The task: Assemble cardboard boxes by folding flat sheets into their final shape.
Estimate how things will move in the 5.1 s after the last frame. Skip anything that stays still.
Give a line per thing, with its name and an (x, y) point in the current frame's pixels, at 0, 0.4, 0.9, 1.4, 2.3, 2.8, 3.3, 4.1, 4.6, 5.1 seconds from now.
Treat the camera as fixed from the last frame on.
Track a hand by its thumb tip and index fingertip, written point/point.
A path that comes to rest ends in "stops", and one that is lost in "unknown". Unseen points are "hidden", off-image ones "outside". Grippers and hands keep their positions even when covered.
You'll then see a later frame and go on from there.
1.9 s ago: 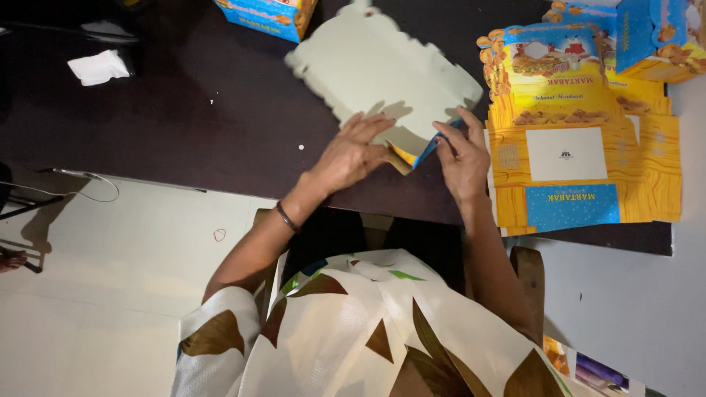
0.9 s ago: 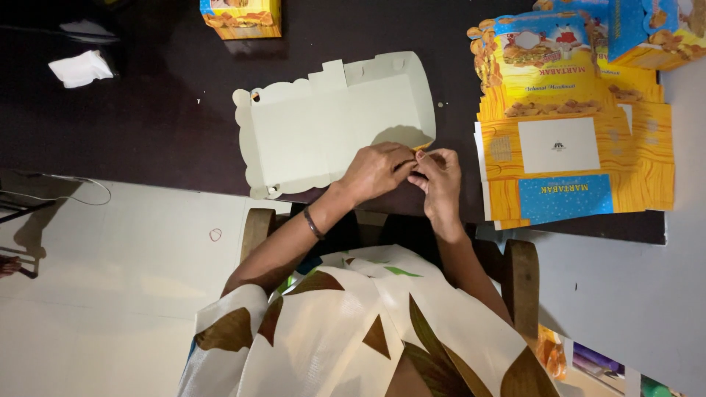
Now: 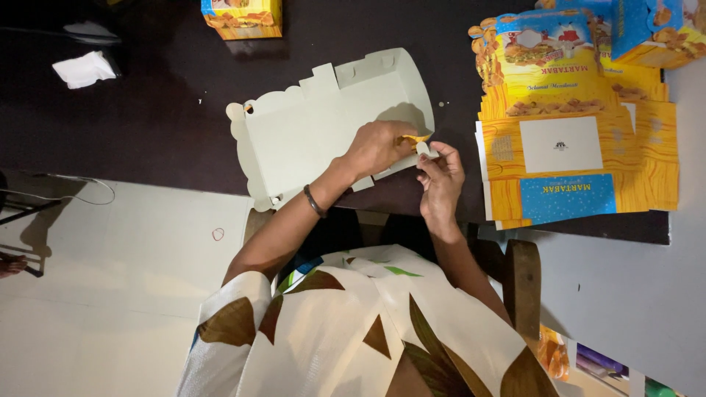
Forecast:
left hand: (411, 143)/(421, 138) (409, 144)/(419, 141) (411, 150)/(431, 137) (408, 148)/(428, 136) (409, 150)/(426, 139) (414, 143)/(419, 140) (410, 142)/(418, 134) (353, 202)/(356, 170) (345, 195)/(356, 174) (318, 125)/(319, 107)
right hand: (420, 158)/(432, 146) (419, 156)/(431, 143) (420, 151)/(437, 137) (422, 152)/(436, 141) (420, 147)/(423, 132) (422, 147)/(424, 124) (424, 148)/(425, 119) (417, 146)/(418, 142) (415, 148)/(416, 138) (393, 170)/(389, 142)

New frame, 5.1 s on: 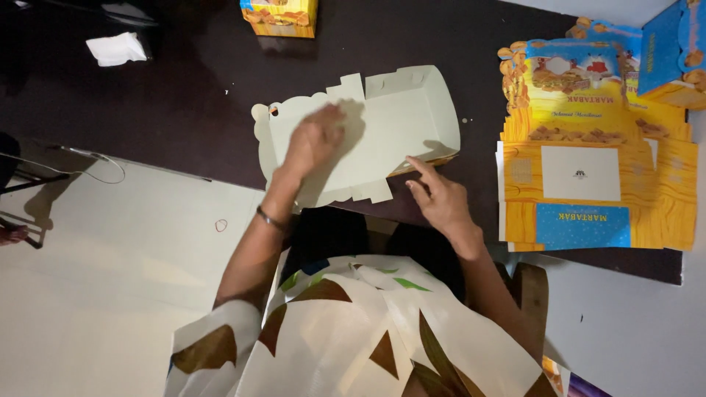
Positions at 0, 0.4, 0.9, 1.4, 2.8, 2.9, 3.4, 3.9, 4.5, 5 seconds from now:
yellow and blue cardboard box with white interior: (360, 136) (356, 134) (355, 135) (352, 134) (387, 107) (388, 106) (392, 102) (398, 100) (396, 95) (397, 91)
left hand: (340, 133)/(342, 115) (362, 215)/(372, 175) (367, 216)/(376, 189) (347, 179)/(351, 180) (411, 143)/(407, 147) (411, 144)/(408, 147) (419, 157)/(413, 147) (421, 147)/(418, 149) (401, 141)/(402, 144) (407, 136)/(410, 138)
right hand: (409, 185)/(408, 157) (405, 183)/(403, 169) (403, 182)/(400, 177) (404, 184)/(398, 178) (400, 172)/(401, 172) (399, 173)/(398, 172) (409, 163)/(406, 169) (406, 166)/(402, 164) (401, 162)/(400, 161) (408, 164)/(403, 165)

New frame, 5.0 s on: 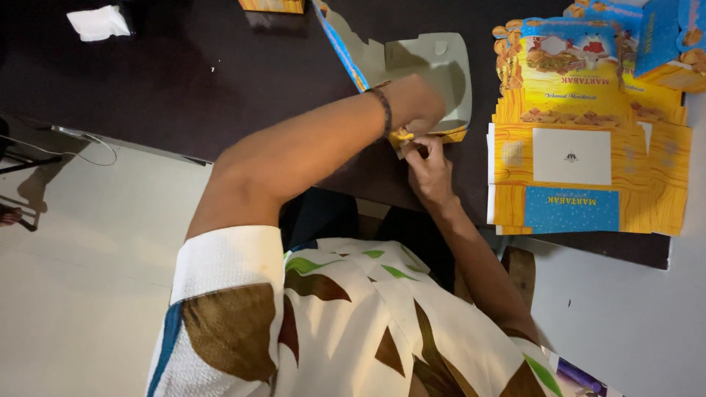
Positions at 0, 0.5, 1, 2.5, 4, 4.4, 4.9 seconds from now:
yellow and blue cardboard box with white interior: (402, 73) (401, 70) (398, 70) (407, 82) (424, 93) (412, 89) (409, 99)
left hand: (411, 121)/(414, 122) (406, 122)/(414, 121) (399, 125)/(402, 124) (414, 137)/(412, 136) (353, 149)/(366, 142) (376, 167)/(381, 155) (376, 166)/(377, 145)
right hand: (412, 150)/(406, 150) (418, 147)/(407, 140) (411, 151)/(401, 143) (407, 146)/(406, 151) (410, 144)/(426, 156) (430, 113)/(422, 99) (450, 119)/(446, 118)

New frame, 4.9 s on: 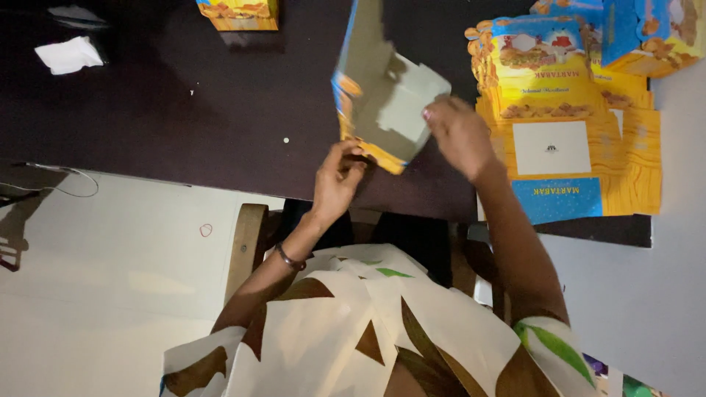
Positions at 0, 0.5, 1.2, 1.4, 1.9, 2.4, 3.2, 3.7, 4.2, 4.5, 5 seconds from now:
yellow and blue cardboard box with white interior: (386, 97) (378, 89) (388, 86) (391, 87) (389, 86) (393, 87) (395, 83) (394, 81) (390, 78) (386, 78) (392, 79)
left hand: (360, 166)/(359, 146) (300, 128)/(301, 107) (297, 87)/(315, 74) (305, 85)/(319, 66) (369, 144)/(374, 138) (370, 148)/(375, 150) (372, 150)/(376, 152) (377, 151)/(381, 153) (374, 156)/(379, 155) (379, 149)/(379, 136) (378, 149)/(382, 150)
right hand: (427, 113)/(424, 113) (311, 182)/(300, 153) (428, 159)/(414, 137) (415, 152)/(405, 143) (401, 157)/(394, 150) (400, 152)/(396, 145) (410, 145)/(404, 140) (397, 140)/(394, 141) (390, 132)/(388, 134) (395, 132)/(392, 130) (403, 130)/(400, 130)

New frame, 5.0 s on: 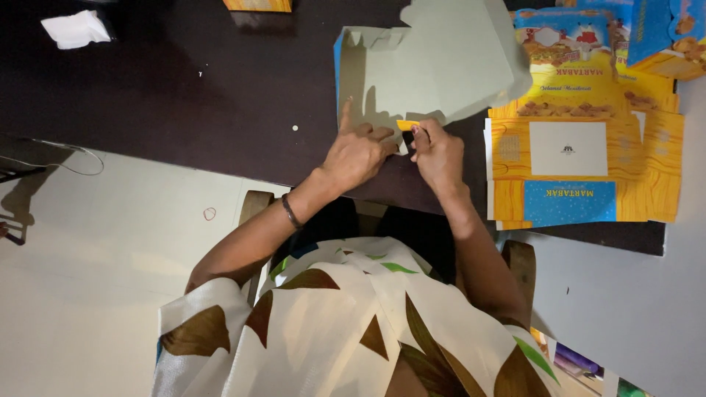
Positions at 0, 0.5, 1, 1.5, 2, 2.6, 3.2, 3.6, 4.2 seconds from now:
yellow and blue cardboard box with white interior: (408, 77) (405, 76) (403, 75) (402, 76) (398, 73) (388, 74) (391, 73) stops
left hand: (389, 149)/(393, 150) (389, 149)/(390, 144) (393, 135)/(392, 127) (397, 129)/(384, 135) (381, 121)/(386, 119) (384, 124)/(397, 115) (381, 127)/(398, 125) (379, 128)/(397, 126) (385, 137)/(393, 134)
right hand: (416, 131)/(412, 130) (404, 140)/(405, 137) (406, 141)/(402, 127) (399, 151)/(397, 155) (392, 141)/(390, 145) (398, 139)/(394, 145) (392, 145)/(394, 150) (391, 146)/(397, 151) (386, 141)/(390, 150)

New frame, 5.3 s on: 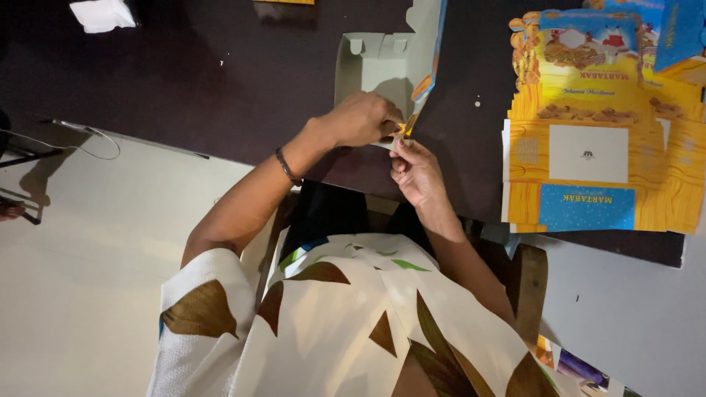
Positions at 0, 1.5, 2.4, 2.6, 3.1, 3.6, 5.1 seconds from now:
left hand: (393, 127)/(399, 128) (398, 127)/(397, 132) (391, 134)/(378, 139) (394, 136)/(380, 142) (392, 135)/(394, 139) (391, 133)/(397, 138) (395, 142)/(396, 148)
right hand: (397, 139)/(401, 147) (401, 140)/(403, 137) (398, 143)/(399, 142) (399, 140)/(400, 142) (402, 143)/(403, 145) (407, 141)/(415, 137) (398, 144)/(399, 145)

